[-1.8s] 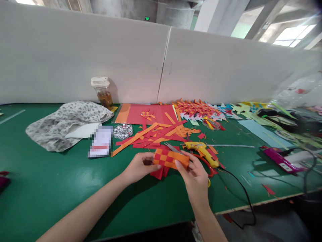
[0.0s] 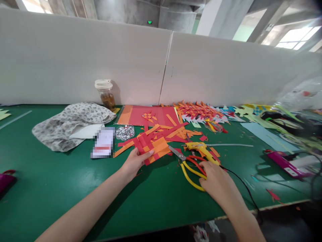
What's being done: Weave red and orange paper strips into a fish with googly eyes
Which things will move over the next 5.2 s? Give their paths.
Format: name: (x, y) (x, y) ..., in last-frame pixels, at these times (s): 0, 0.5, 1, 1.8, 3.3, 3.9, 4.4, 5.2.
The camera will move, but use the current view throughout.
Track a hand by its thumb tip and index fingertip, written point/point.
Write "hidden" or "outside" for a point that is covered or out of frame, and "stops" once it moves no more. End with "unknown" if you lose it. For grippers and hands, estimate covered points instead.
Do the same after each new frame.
scissors with yellow and red handles: (187, 162) (197, 169) (179, 179) (173, 174) (174, 173) (173, 173) (173, 173) (187, 169)
left hand: (155, 151)/(152, 145) (154, 151)/(152, 144) (153, 150)/(151, 145) (159, 157)/(157, 151) (159, 157)/(158, 152) (159, 157)/(158, 152) (159, 157)/(158, 151) (155, 152)/(152, 146)
right hand: (205, 177)/(199, 169) (190, 184)/(194, 168) (177, 184)/(186, 175) (173, 179)/(180, 170) (171, 178)/(178, 173) (171, 178)/(177, 172) (170, 177)/(178, 172) (182, 173)/(192, 168)

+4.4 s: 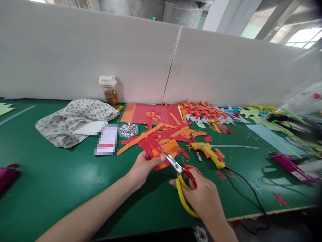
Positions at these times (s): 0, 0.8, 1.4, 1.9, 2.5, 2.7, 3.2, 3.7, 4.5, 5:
red and orange woven paper piece: (157, 152) (154, 149) (159, 151) (160, 153) (168, 163) (165, 161) (162, 157) (165, 163) stops
scissors with yellow and red handles: (182, 174) (196, 170) (198, 171) (208, 167) (198, 166) (212, 168) (189, 177) (187, 178) (184, 177) (185, 177)
left hand: (166, 157)/(164, 151) (161, 151)/(158, 145) (159, 148)/(159, 147) (159, 148)/(159, 148) (168, 159)/(167, 160) (165, 155)/(162, 156) (163, 154)/(159, 152) (165, 158)/(162, 154) (168, 162)/(164, 156) (168, 162)/(164, 157)
right hand: (176, 178)/(184, 173) (188, 174)/(199, 169) (192, 177)/(201, 171) (203, 172)/(217, 167) (196, 170)/(210, 164) (200, 173)/(217, 168) (184, 183)/(197, 175) (183, 183)/(194, 173) (183, 182)/(188, 172) (181, 184)/(187, 175)

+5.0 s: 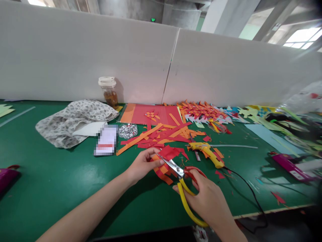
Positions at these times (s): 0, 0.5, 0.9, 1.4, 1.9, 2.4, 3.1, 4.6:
left hand: (166, 162)/(163, 157) (166, 162)/(163, 157) (166, 162)/(163, 157) (165, 159)/(162, 157) (166, 158)/(163, 158) (165, 158)/(163, 158) (165, 156)/(162, 158) (163, 154)/(163, 159)
right hand: (180, 184)/(185, 175) (181, 182)/(185, 176) (181, 181)/(187, 176) (181, 181)/(188, 177) (181, 180)/(186, 176) (180, 181)/(186, 176) (186, 179)/(191, 172) (175, 180)/(181, 174)

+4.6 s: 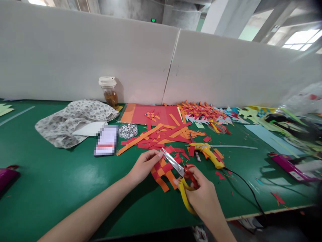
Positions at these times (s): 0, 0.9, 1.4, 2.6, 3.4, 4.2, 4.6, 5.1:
red and orange woven paper piece: (165, 170) (168, 167) (164, 154) (168, 162) (166, 163) (166, 168) stops
scissors with yellow and red handles: (184, 177) (197, 169) (217, 179) (199, 184) (188, 181) (178, 176) stops
left hand: (164, 154)/(164, 160) (171, 173)/(166, 163) (163, 152)/(160, 149) (163, 152)/(166, 156) (159, 150)/(158, 149) (165, 156)/(162, 155) stops
right hand: (176, 181)/(182, 174) (181, 171)/(190, 166) (205, 177)/(208, 175) (189, 188)/(199, 182) (180, 185)/(191, 179) (174, 180)/(180, 176) (172, 179)/(181, 179) (173, 180)/(182, 180)

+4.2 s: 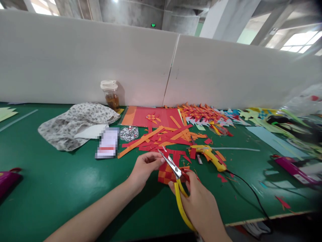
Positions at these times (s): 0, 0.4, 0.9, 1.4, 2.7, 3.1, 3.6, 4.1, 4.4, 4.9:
red and orange woven paper piece: (168, 171) (168, 173) (167, 173) (167, 174) (166, 175) (165, 176) (165, 176) (164, 178) (164, 181) (165, 174)
scissors with yellow and red handles: (180, 179) (180, 179) (181, 179) (181, 181) (184, 183) (184, 183) (184, 183) (185, 184) (185, 183) (198, 181)
left hand: (166, 159)/(163, 158) (166, 160)/(163, 158) (165, 158)/(164, 158) (168, 160)/(166, 161) (170, 164)/(162, 159) (169, 163)/(162, 158) (170, 164)/(162, 158) (170, 165)/(162, 160) (172, 169)/(164, 164) (168, 163)/(164, 158)
right hand: (176, 183)/(182, 179) (174, 182)/(182, 182) (174, 183)/(184, 183) (176, 184)/(182, 182) (179, 187)/(186, 179) (182, 188)/(186, 182) (182, 189)/(186, 182) (183, 189)/(185, 184) (182, 188)/(186, 187) (190, 183)/(197, 180)

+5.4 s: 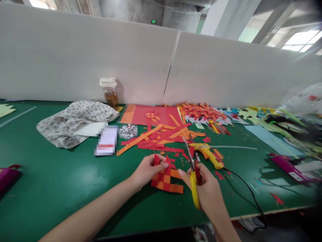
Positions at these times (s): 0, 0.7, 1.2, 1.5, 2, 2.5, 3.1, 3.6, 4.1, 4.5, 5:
red and orange woven paper piece: (164, 177) (170, 165) (174, 144) (162, 146) (156, 140) stops
scissors with yellow and red handles: (194, 171) (203, 156) (206, 163) (195, 163) (190, 179) (180, 184) (181, 182) stops
left hand: (170, 164)/(166, 163) (170, 170)/(164, 157) (154, 150)/(164, 145) (168, 162)/(159, 148) (163, 156)/(156, 143) (164, 158)/(158, 143) (165, 159)/(160, 144) (165, 158)/(157, 143) (166, 161)/(158, 146) (166, 160)/(157, 147) (162, 155)/(159, 149)
right hand: (180, 173)/(189, 176) (184, 157)/(192, 157) (180, 159)/(190, 163) (173, 162)/(183, 164) (179, 181)/(188, 179) (171, 187)/(180, 181) stops

